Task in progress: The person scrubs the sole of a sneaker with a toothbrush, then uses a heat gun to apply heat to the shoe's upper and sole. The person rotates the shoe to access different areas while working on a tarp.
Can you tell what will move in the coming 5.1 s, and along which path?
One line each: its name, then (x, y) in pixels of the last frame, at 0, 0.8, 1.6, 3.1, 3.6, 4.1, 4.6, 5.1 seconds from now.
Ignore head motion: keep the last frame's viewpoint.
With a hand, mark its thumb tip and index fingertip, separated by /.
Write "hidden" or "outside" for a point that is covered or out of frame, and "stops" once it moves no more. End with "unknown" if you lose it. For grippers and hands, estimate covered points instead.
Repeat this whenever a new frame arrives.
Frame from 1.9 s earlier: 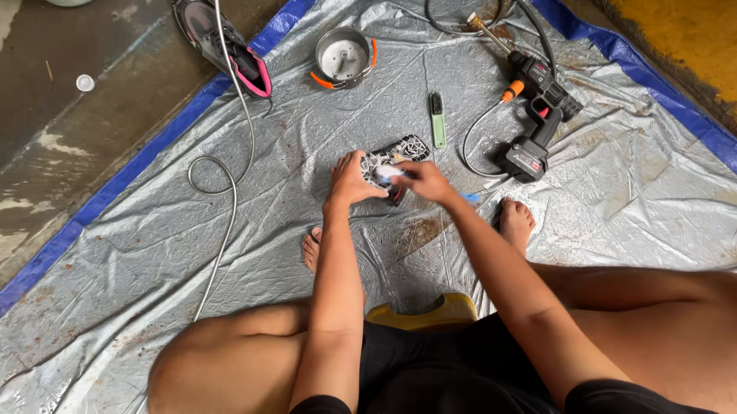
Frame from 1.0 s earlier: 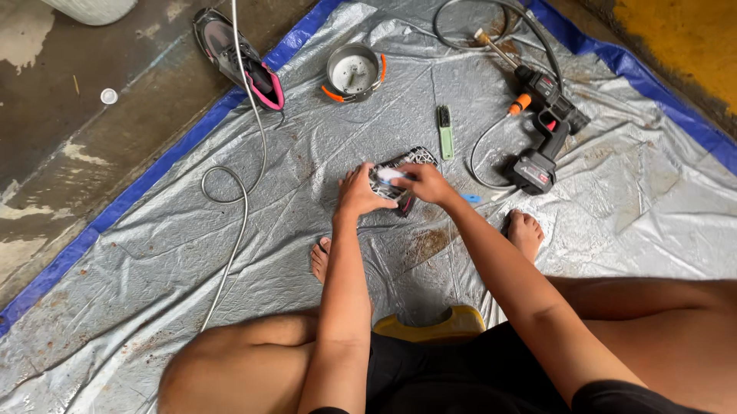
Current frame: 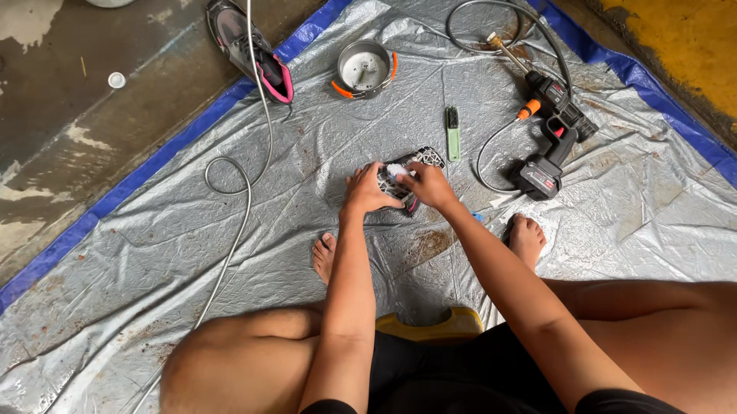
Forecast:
black and pink sneaker with patterned sole: (409, 174) (409, 175) (404, 161) (406, 153) stops
blue scrub brush with white bristles: (403, 173) (414, 178) (428, 161) (402, 161) (412, 166) stops
left hand: (405, 209)/(383, 170) (402, 209)/(383, 167) (410, 202)/(379, 168) (416, 198)/(387, 166) stops
right hand: (400, 179)/(402, 173) (409, 185)/(412, 181) (421, 169)/(425, 158) (400, 168)/(408, 162) (410, 174)/(417, 167) (411, 172)/(413, 162) stops

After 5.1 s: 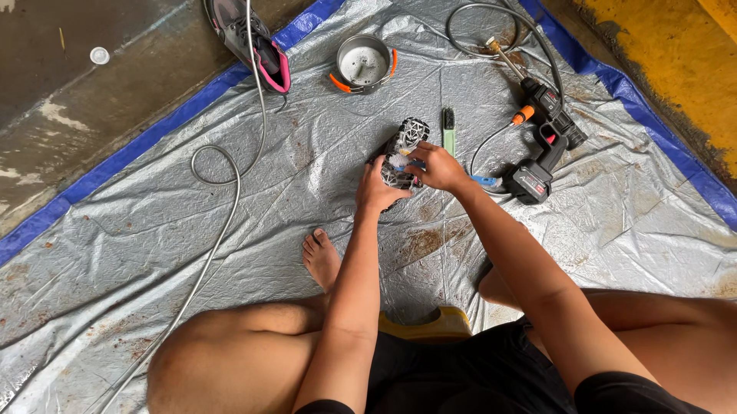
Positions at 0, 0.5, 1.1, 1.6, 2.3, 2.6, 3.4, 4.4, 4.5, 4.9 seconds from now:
blue scrub brush with white bristles: (405, 163) (403, 165) (407, 167) (409, 169) (420, 176) (425, 182) (403, 170) (407, 165) (413, 161) (423, 164)
right hand: (405, 169)/(407, 159) (407, 170)/(407, 164) (406, 172)/(410, 166) (409, 176)/(416, 170) (420, 182)/(425, 172) (422, 187)/(423, 171) (401, 177)/(403, 168) (406, 170)/(408, 163) (411, 169)/(414, 162) (419, 172)/(424, 162)

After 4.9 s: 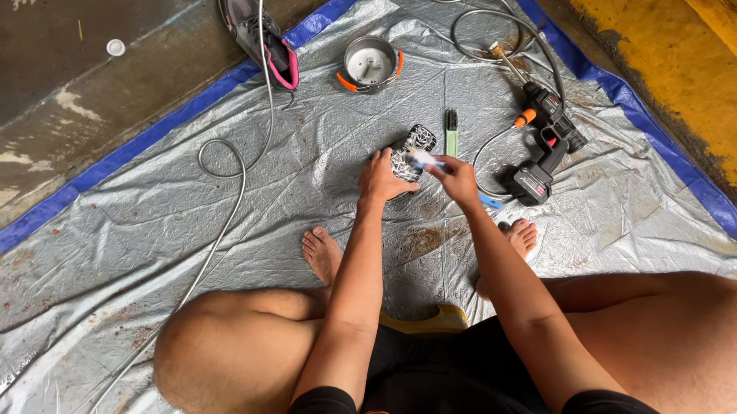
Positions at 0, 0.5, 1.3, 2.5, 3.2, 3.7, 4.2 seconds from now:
black and pink sneaker with patterned sole: (411, 153) (409, 168) stops
blue scrub brush with white bristles: (427, 161) (435, 174) (421, 169) (419, 168) (420, 165) (423, 166) (416, 164)
left hand: (417, 189)/(390, 154) (408, 203)/(393, 159) stops

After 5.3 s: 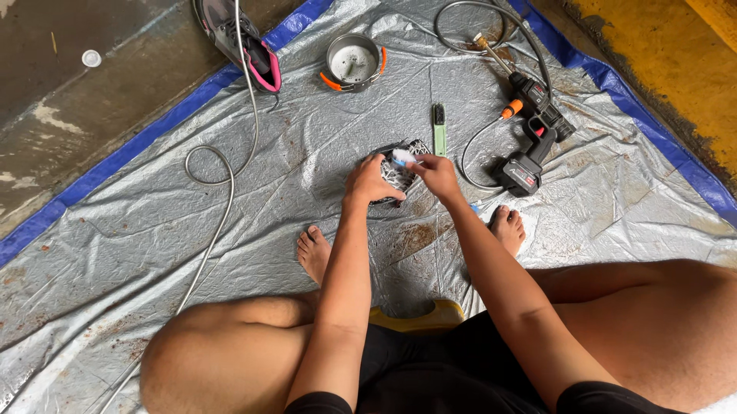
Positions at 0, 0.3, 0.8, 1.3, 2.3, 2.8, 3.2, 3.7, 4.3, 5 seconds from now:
black and pink sneaker with patterned sole: (398, 169) (396, 168) (394, 164) (403, 163) (404, 154) (396, 149) (391, 154) (388, 153) (390, 154) (380, 167)
blue scrub brush with white bristles: (407, 160) (400, 155) (405, 156) (413, 162) (405, 163) (426, 150) (408, 147) (404, 146) (410, 137) (405, 140)
left hand: (405, 201)/(384, 161) (402, 200)/(382, 163) (400, 193)/(383, 153) (405, 186)/(383, 151) (400, 178)/(381, 131) (399, 151)/(377, 137) (367, 132)/(365, 145) (362, 136)/(365, 144) (382, 130)/(372, 142) (391, 160)/(386, 137)
right hand: (407, 168)/(412, 162) (401, 159)/(405, 156) (405, 158)/(412, 160) (414, 167)/(417, 164) (401, 166)/(401, 161) (425, 158)/(427, 148) (413, 167)/(404, 148) (406, 164)/(397, 150) (413, 153)/(404, 141) (406, 153)/(410, 140)

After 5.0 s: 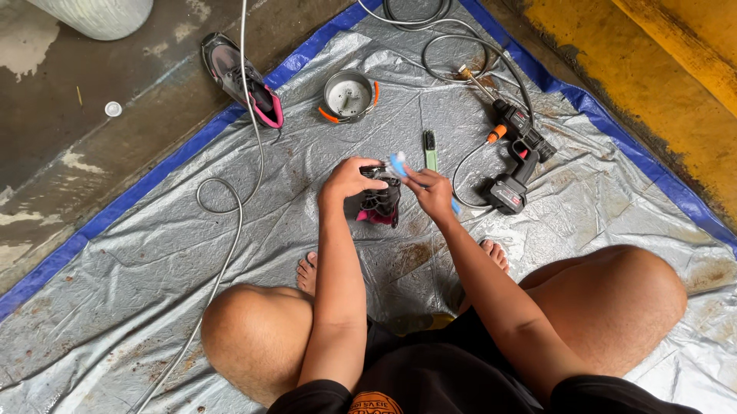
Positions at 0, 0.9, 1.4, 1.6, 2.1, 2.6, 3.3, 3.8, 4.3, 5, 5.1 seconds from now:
right hand: (402, 180)/(405, 169) (400, 170)/(403, 160) (396, 173)/(400, 162) (404, 174)/(408, 164) (408, 174)/(412, 165) (400, 175)/(404, 166) (406, 164)/(409, 181) (404, 176)/(408, 183) (405, 176)/(409, 188) (400, 173)/(408, 185) (412, 182)/(417, 194)

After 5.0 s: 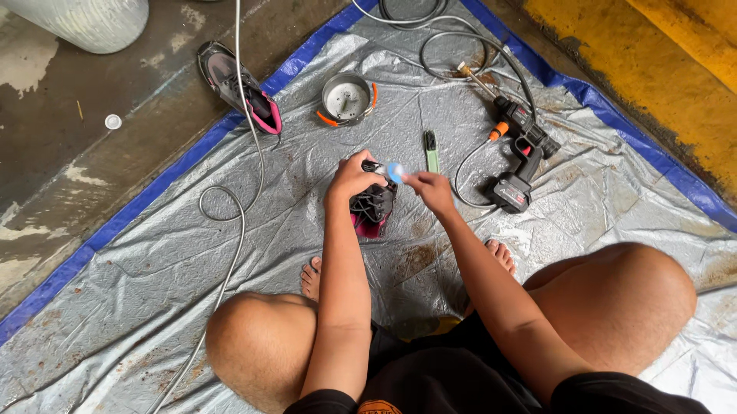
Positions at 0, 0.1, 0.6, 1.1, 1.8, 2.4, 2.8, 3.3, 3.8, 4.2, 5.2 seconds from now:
black and pink sneaker with patterned sole: (374, 200) (373, 198) (373, 192) (375, 194) (372, 193) (368, 192) (361, 188) (357, 187) (359, 188) (361, 189) (363, 194)
blue scrub brush with white bristles: (398, 175) (409, 181) (395, 143) (397, 165) (401, 167) (400, 182) (377, 192) (382, 205) (381, 206) (375, 195) (362, 178)
left hand: (389, 185)/(378, 166) (385, 183)/(374, 164) (397, 187)/(379, 157) (405, 197)/(397, 169) (403, 200)/(399, 167) (379, 197)/(376, 174) (358, 191)/(358, 166) (348, 194)/(347, 171) (351, 195)/(350, 172) (353, 195)/(353, 172) (361, 192)/(363, 169)
right hand: (399, 176)/(408, 188) (411, 185)/(417, 197) (402, 145)/(402, 147) (390, 172)/(416, 157) (399, 173)/(420, 157) (401, 180)/(410, 195) (380, 192)/(392, 206) (386, 204)/(399, 219) (384, 208)/(393, 225) (376, 196)/(385, 215) (365, 178)/(382, 188)

